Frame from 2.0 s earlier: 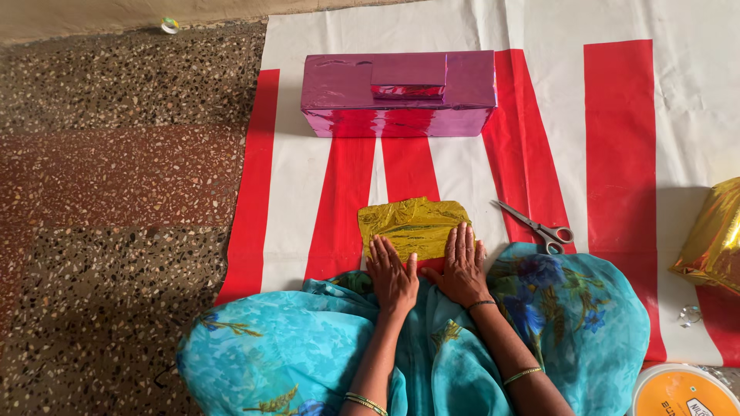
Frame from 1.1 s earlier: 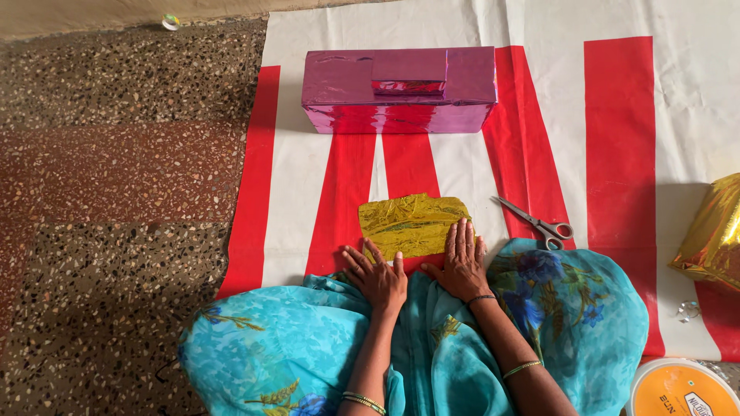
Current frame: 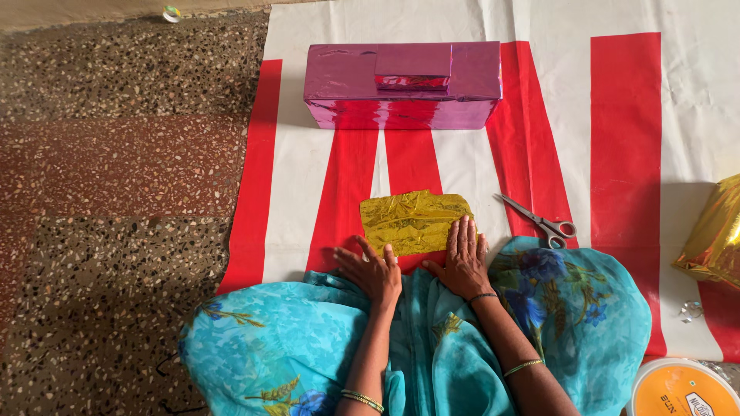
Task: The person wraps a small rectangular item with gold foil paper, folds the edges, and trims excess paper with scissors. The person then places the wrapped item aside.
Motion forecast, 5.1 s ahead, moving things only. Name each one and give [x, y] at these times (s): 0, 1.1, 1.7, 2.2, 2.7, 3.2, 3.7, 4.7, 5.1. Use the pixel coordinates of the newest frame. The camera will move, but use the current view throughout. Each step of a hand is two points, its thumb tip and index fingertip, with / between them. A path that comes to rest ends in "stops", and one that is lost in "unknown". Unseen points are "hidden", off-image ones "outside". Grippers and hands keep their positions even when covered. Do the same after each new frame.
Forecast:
left hand: [388, 244]/[355, 235] [392, 249]/[361, 240] [391, 244]/[360, 234] [392, 243]/[363, 230] [398, 241]/[375, 222] [401, 236]/[367, 221] [433, 244]/[411, 219] [437, 252]/[412, 223] [428, 246]/[407, 218]
right hand: [423, 263]/[457, 223] [423, 262]/[457, 221] [424, 261]/[459, 220] [424, 260]/[457, 220] [424, 259]/[458, 218] [425, 259]/[459, 217] [444, 233]/[475, 205] [423, 219]/[443, 185] [443, 246]/[468, 214]

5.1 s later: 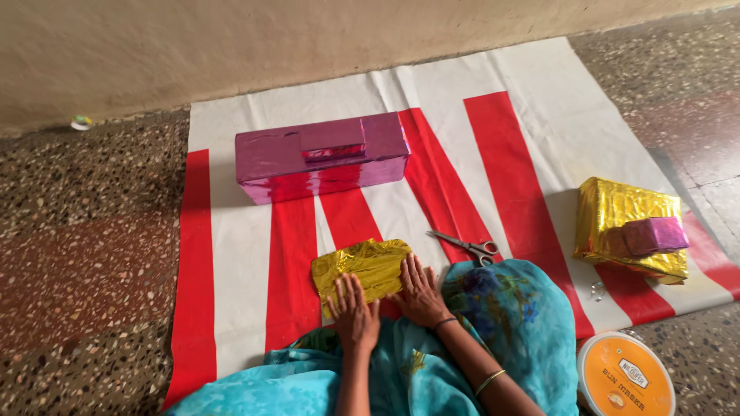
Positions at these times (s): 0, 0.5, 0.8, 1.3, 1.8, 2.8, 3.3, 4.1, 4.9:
gold foil sheet: [362, 269] [366, 260] [380, 261] [377, 258] [375, 263] [381, 271] [383, 269] [321, 271] [398, 255]
small orange rectangular box: hidden hidden hidden hidden [484, 175] [484, 175] [484, 178] [384, 269] hidden
left hand: [377, 297]/[352, 274] [382, 272]/[361, 248] [374, 270]/[351, 249] [393, 280]/[371, 258] [381, 279]/[357, 261] [350, 281]/[323, 273] [351, 284]/[331, 282] [288, 287]/[285, 285] [364, 270]/[359, 279]
right hand: [390, 294]/[406, 259] [388, 292]/[412, 256] [399, 292]/[424, 254] [404, 293]/[424, 255] [415, 311]/[414, 296] [491, 190]/[501, 167] [490, 191]/[493, 183] [399, 273]/[394, 254] [428, 256]/[428, 247]

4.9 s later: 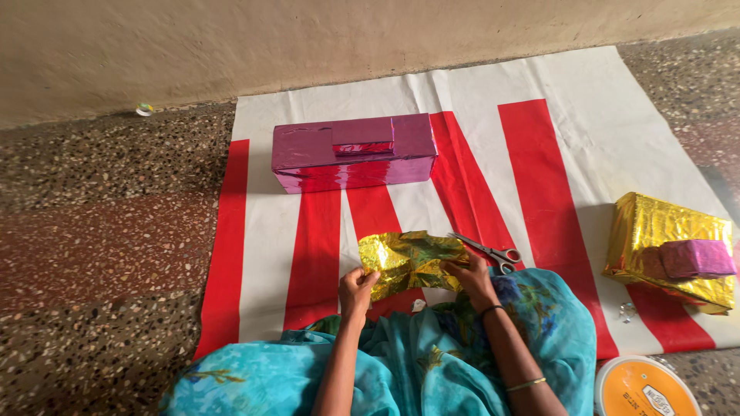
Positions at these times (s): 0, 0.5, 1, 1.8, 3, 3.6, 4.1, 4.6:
left hand: [377, 273]/[371, 281] [371, 268]/[364, 275] [406, 280]/[390, 256] [365, 280]/[346, 270] [411, 288]/[397, 260] [397, 276]/[398, 254] [395, 271]/[398, 255] [393, 269]/[397, 254]
right hand: [442, 264]/[443, 255] [441, 271]/[446, 262] [424, 283]/[433, 252] [449, 275]/[468, 257] [405, 295]/[406, 263] [402, 298]/[411, 261] [414, 287]/[413, 260] [423, 275]/[424, 256]

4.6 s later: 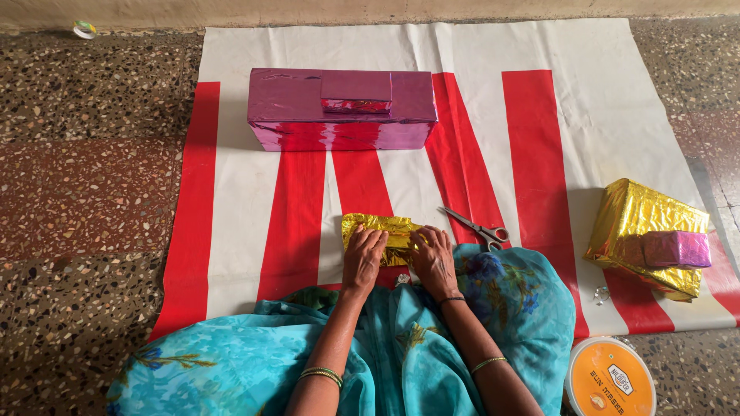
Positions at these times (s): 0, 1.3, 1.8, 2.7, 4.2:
left hand: [379, 245]/[384, 230] [370, 241]/[373, 232] [372, 244]/[376, 237] [370, 249]/[373, 243] [387, 296]/[373, 245]

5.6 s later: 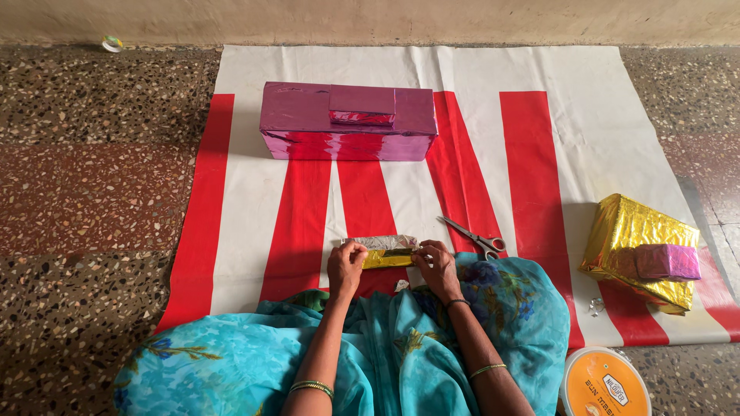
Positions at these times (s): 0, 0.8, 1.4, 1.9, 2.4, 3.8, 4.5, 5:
left hand: [364, 252]/[362, 252] [358, 269]/[353, 262] [346, 255]/[347, 254] [344, 253]/[342, 256] [342, 252]/[344, 253] [341, 262]/[336, 252] [388, 272]/[387, 252] [383, 274]/[387, 251]

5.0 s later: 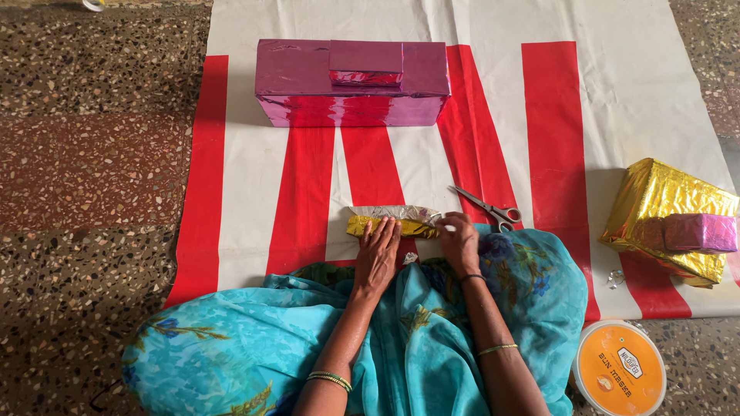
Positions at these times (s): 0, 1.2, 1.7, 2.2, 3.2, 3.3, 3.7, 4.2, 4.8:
left hand: [392, 246]/[396, 222] [398, 252]/[395, 221] [403, 254]/[395, 223] stops
right hand: [440, 225]/[439, 220] [432, 224]/[442, 225] [440, 223]/[439, 226] [429, 235]/[432, 234] [427, 219]/[431, 207] [429, 219]/[433, 212] [451, 198]/[458, 193] [467, 214]/[464, 197] [416, 255]/[419, 220]

